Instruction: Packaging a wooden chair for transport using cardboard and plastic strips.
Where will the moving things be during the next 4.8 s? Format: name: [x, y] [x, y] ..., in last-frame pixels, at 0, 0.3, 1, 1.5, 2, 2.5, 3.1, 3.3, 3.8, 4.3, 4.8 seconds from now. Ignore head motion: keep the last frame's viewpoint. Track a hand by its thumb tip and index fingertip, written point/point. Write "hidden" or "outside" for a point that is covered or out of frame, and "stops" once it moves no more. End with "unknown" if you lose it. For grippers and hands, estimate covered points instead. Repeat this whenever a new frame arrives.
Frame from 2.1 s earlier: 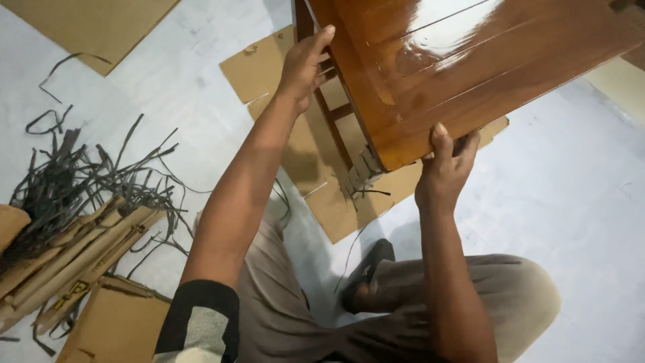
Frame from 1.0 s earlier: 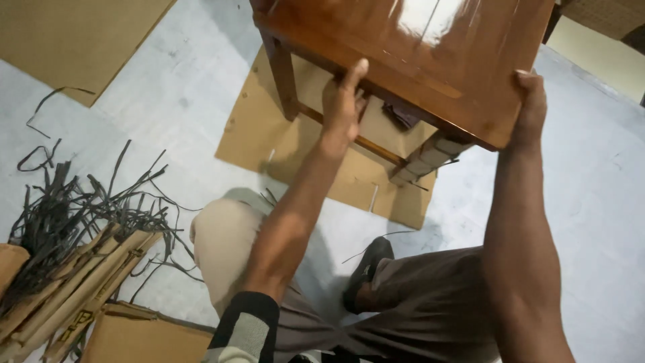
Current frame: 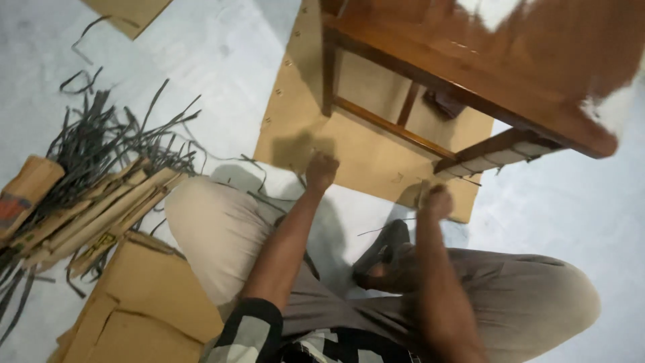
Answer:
folded cardboard strip: [121, 230] [121, 230] [121, 230] [79, 220] [78, 208] [157, 177] [325, 138] [325, 161] [381, 157] [372, 144] [369, 132]
left hand: [339, 157]/[332, 154] [313, 182]/[309, 175] [238, 187]/[230, 182] [163, 191]/[156, 191] [181, 175]/[178, 170] [207, 126]/[196, 120] [282, 110]/[279, 102] [328, 123]/[329, 108] [360, 158]/[367, 157] [360, 135]/[362, 129] [357, 127]/[362, 118]
right hand: [425, 182]/[433, 193] [343, 179]/[345, 179] [262, 223]/[264, 209] [269, 223]/[267, 208] [268, 219]/[270, 204] [274, 170]/[276, 161] [373, 155]/[372, 162] [368, 165]/[381, 156] [391, 163]/[394, 168] [405, 168]/[404, 170] [407, 157]/[402, 159]

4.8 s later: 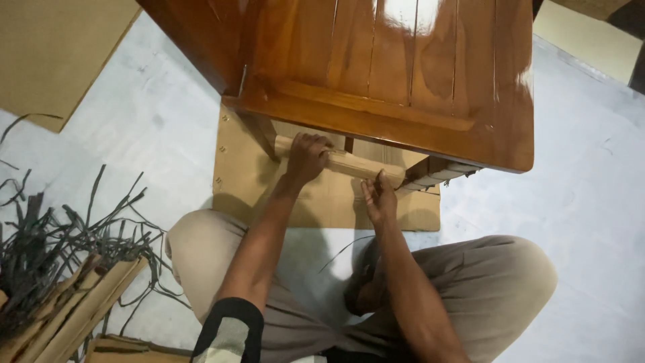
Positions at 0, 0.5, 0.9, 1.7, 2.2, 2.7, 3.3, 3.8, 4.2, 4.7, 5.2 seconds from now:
black plastic strip: hidden hidden hidden [210, 207] [227, 205] [297, 179] [332, 174] [370, 198] [380, 186] [373, 186] [372, 186]
small cutter knife: hidden hidden hidden [286, 219] [290, 218] hidden hidden [380, 207] hidden hidden hidden
left hand: [328, 153]/[331, 144] [322, 165]/[321, 155] [313, 169]/[315, 149] [228, 238]/[217, 229] [229, 200]/[227, 202] [306, 184]/[303, 173] [333, 174]/[331, 168] [371, 172]/[377, 166] [377, 175]/[384, 168] [378, 177]/[381, 168] [383, 170]/[381, 169]
right hand: [384, 173]/[380, 176] [386, 169]/[383, 174] [383, 176]/[374, 180] [287, 222]/[287, 220] [290, 217]/[293, 213] [301, 196]/[300, 191] [332, 191]/[332, 189] [375, 208]/[373, 210] [384, 187]/[382, 186] [380, 180]/[386, 181] [381, 180]/[383, 182]

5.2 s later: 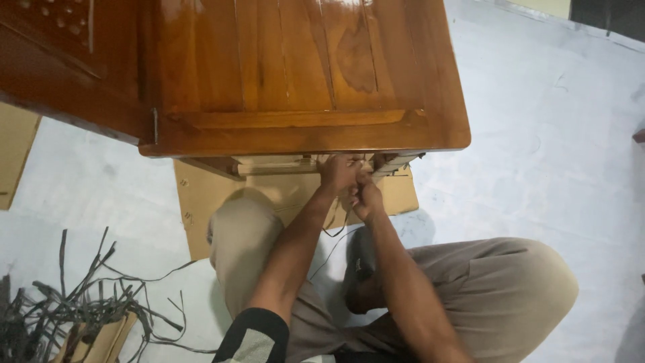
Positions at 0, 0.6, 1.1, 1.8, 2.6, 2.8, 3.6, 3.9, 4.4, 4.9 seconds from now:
black plastic strip: [351, 184] [360, 174] [359, 160] [364, 174] [356, 168] [358, 167] [362, 170] stops
right hand: [359, 175]/[361, 176] [364, 182]/[361, 187] [365, 158]/[361, 155] [390, 181]/[375, 184] [351, 175]/[356, 169] [355, 177]/[353, 177] [367, 185]/[363, 175] [359, 184]/[362, 182] [367, 175]/[369, 173] [365, 178]/[367, 176]

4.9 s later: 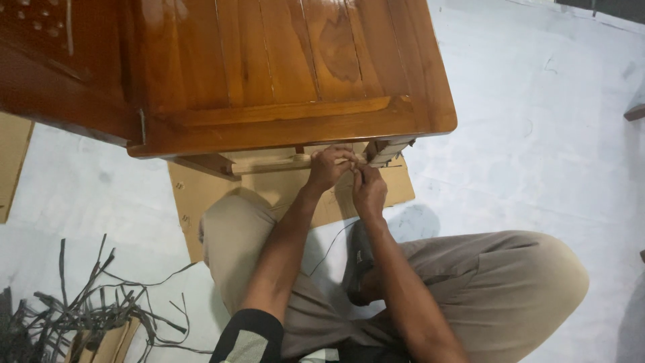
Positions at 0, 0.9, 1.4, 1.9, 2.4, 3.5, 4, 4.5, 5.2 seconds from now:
left hand: [355, 164]/[355, 162] [351, 163]/[349, 163] [354, 156]/[350, 160] [345, 149]/[343, 151] [346, 150]/[345, 151] [350, 163]/[352, 161] [352, 162]/[353, 159] [347, 162]/[350, 160] [354, 160]/[353, 162]
right hand: [356, 172]/[358, 170] [360, 165]/[357, 169] [358, 162]/[356, 166] [360, 172]/[360, 179] [361, 178]/[362, 184] [357, 166]/[361, 167] [354, 170]/[353, 165] stops

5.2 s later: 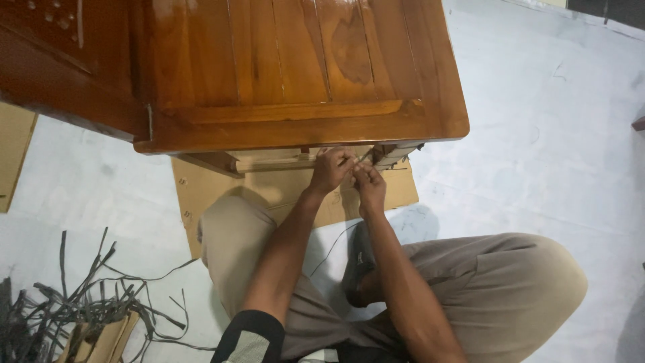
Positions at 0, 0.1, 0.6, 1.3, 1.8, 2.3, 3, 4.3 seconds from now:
black plastic strip: [360, 160] [360, 160] [353, 162] [351, 158] [374, 170] stops
small cutter knife: hidden hidden hidden [354, 176] [360, 195] [317, 228] hidden hidden
left hand: [357, 159]/[356, 161] [354, 158]/[352, 160] [344, 151]/[345, 152] [343, 146]/[342, 147] [334, 151]/[336, 153] [296, 206]/[295, 209] [224, 273]/[217, 268] [194, 277]/[187, 267]
right hand: [357, 168]/[358, 168] [356, 169]/[358, 169] [352, 177]/[354, 180] [355, 183]/[353, 189] [346, 204]/[347, 211] [317, 221]/[315, 225] [245, 269]/[247, 267] [227, 264]/[231, 260]

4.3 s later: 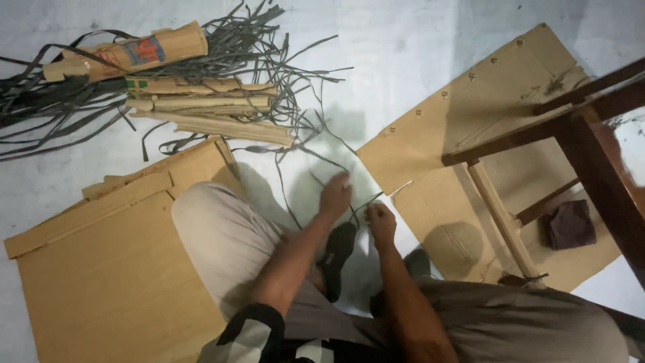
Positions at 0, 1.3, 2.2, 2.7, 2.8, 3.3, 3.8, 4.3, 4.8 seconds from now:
small cutter knife: hidden [374, 212] [372, 203] [366, 199] [366, 200] [373, 203] [383, 215] [387, 221] hidden
black plastic strip with a wide tip: [317, 77] [317, 77] [317, 77] [320, 82] [324, 96] [352, 142] [387, 176] [374, 168] [425, 206]
small bunch of black plastic strips: hidden hidden [294, 97] [302, 102] [305, 114] [315, 161] [340, 196] [342, 203] [342, 203]
left hand: [349, 186]/[348, 176] [366, 195]/[366, 198] [308, 124]/[285, 90] [330, 129]/[303, 102] [328, 131]/[306, 109] [339, 165]/[340, 158] [373, 189]/[371, 191] [365, 179]/[362, 178] [409, 214]/[413, 206]
right hand: [371, 206]/[370, 207] [374, 211]/[372, 214] [338, 226]/[353, 201] [330, 228]/[348, 199] [330, 229]/[348, 198] [342, 228]/[353, 206] [380, 219]/[388, 212] [387, 224]/[390, 225] [437, 216]/[429, 211]

